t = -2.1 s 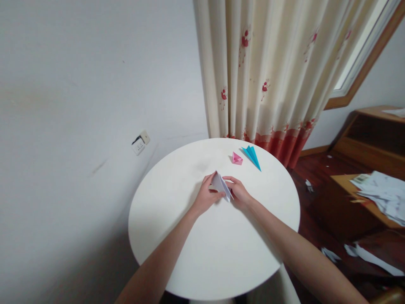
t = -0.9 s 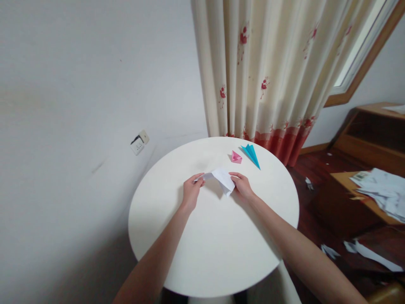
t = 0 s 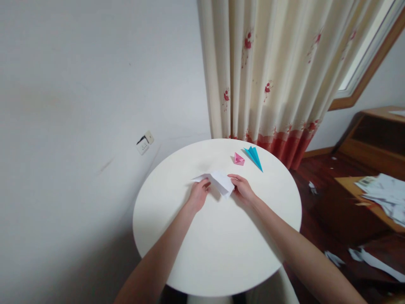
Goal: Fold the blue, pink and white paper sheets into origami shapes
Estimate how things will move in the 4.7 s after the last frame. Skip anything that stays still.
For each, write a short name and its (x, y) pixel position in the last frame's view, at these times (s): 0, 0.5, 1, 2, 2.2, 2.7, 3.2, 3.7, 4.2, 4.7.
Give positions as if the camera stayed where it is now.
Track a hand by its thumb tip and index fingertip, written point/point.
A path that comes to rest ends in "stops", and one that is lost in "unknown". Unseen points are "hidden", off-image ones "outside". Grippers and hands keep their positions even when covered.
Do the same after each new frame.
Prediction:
left hand: (209, 179)/(208, 175) (211, 179)/(213, 177) (212, 178)/(218, 181) (216, 198)/(216, 175) (214, 194)/(215, 177) (211, 184)/(215, 180) (208, 182)/(214, 182) (211, 193)/(214, 181) (209, 184)/(211, 182) (210, 184)/(211, 182)
right hand: (229, 180)/(229, 177) (231, 180)/(230, 177) (232, 177)/(228, 175) (230, 185)/(223, 175) (227, 185)/(222, 178) (226, 183)/(222, 179) (226, 187)/(221, 179) (227, 184)/(224, 180) (227, 191)/(223, 180) (229, 181)/(227, 179)

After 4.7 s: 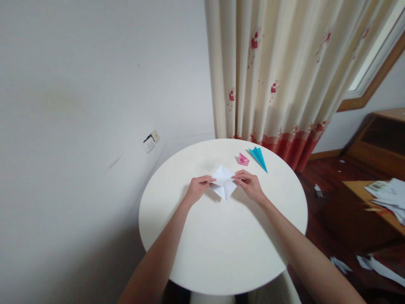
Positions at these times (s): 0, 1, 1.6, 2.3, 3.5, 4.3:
white origami paper: (223, 182) (222, 184) (222, 180) (225, 183) (222, 191) (222, 190)
left hand: (215, 183)/(216, 181) (222, 183)/(221, 181) (218, 180)/(215, 178) (228, 194)/(219, 176) (217, 193)/(221, 190) (217, 187)/(219, 175)
right hand: (234, 180)/(232, 179) (229, 184)/(230, 174) (231, 181)/(231, 171) (235, 180)/(231, 176) (235, 189)/(225, 181) (229, 184)/(229, 187)

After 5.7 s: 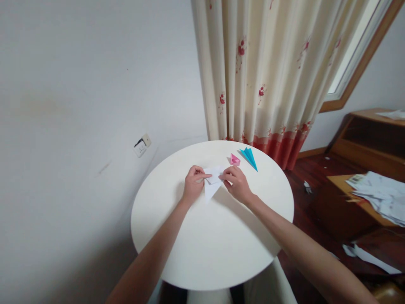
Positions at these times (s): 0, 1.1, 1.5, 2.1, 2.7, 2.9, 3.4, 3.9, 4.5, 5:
white origami paper: (213, 182) (218, 200) (220, 207) (211, 211) (210, 209) (212, 208) (214, 208) (218, 207) (213, 206) (219, 199)
left hand: (207, 177)/(211, 177) (213, 194)/(209, 194) (208, 200)/(209, 203) (207, 199)/(207, 207) (209, 219)/(216, 206) (210, 222)/(217, 207) (200, 214)/(216, 208) (210, 225)/(219, 210) (206, 217)/(214, 207) (215, 207)/(218, 203)
right hand: (223, 179)/(218, 180) (230, 192)/(230, 192) (228, 191)/(227, 195) (218, 205)/(218, 210) (213, 207)/(210, 193) (215, 203)/(210, 194) (221, 206)/(221, 208) (225, 203)/(219, 194) (220, 211)/(218, 198) (225, 203)/(224, 203)

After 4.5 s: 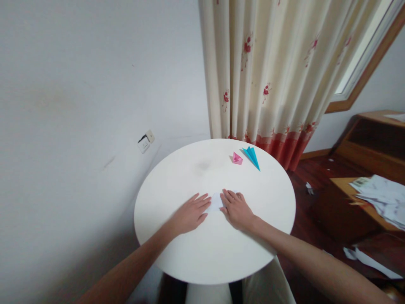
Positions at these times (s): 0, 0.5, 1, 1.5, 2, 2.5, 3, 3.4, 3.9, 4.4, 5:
white origami paper: (215, 203) (221, 196) (218, 195) (217, 199) (218, 197) (213, 174) (211, 179) (212, 178) (215, 180) (217, 183) (217, 183)
left hand: (208, 214)/(215, 204) (217, 204)/(219, 200) (218, 197)/(219, 199) (215, 206)/(220, 199) (216, 199)/(219, 198) (213, 174)/(213, 176) (214, 179)/(214, 185) (216, 180)/(218, 184) (215, 180)/(216, 187) (214, 184)/(216, 180) (217, 189)/(216, 180)
right hand: (221, 208)/(220, 195) (227, 200)/(225, 200) (220, 198)/(220, 197) (221, 203)/(218, 203) (220, 199)/(219, 199) (217, 175)/(216, 180) (219, 178)/(220, 178) (217, 179)/(215, 180) (218, 180)/(218, 180) (220, 181)/(217, 179) (223, 182)/(217, 177)

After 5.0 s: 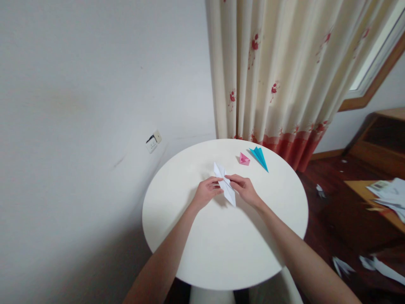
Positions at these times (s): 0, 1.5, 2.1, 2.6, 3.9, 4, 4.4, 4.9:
white origami paper: (225, 184) (226, 183) (221, 183) (223, 188) (224, 186) (223, 190) (226, 189) (225, 196)
left hand: (225, 190)/(223, 181) (228, 192)/(226, 178) (224, 185)/(223, 183) (223, 182)/(222, 184) (216, 178)/(214, 176) (218, 182)/(216, 177) (222, 185)/(220, 176) (220, 186)/(218, 184)
right hand: (231, 182)/(224, 177) (229, 180)/(227, 179) (225, 183)/(225, 184) (224, 184)/(224, 190) (227, 188)/(226, 191) (227, 191)/(228, 195) (224, 187)/(226, 192) (221, 197)/(224, 200)

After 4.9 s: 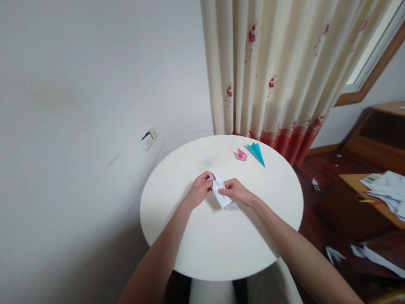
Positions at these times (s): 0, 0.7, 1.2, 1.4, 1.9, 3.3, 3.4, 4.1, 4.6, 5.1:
white origami paper: (221, 192) (223, 177) (220, 177) (221, 179) (223, 176) (223, 176) (226, 173) (224, 173) (223, 171) (217, 175)
left hand: (216, 182)/(214, 180) (224, 182)/(218, 177) (220, 179)/(218, 181) (219, 179)/(218, 180) (222, 182)/(219, 176) (221, 181)/(222, 172) (223, 183)/(223, 170) (219, 181)/(222, 181) (221, 179)/(221, 178) (219, 177)/(218, 178)
right hand: (218, 192)/(221, 195) (223, 178)/(224, 182) (223, 178)/(227, 178) (223, 178)/(226, 181) (226, 175)/(227, 179) (226, 176)/(226, 183) (229, 174)/(229, 181) (224, 177)/(226, 183) (223, 177)/(223, 179) (223, 177)/(222, 176)

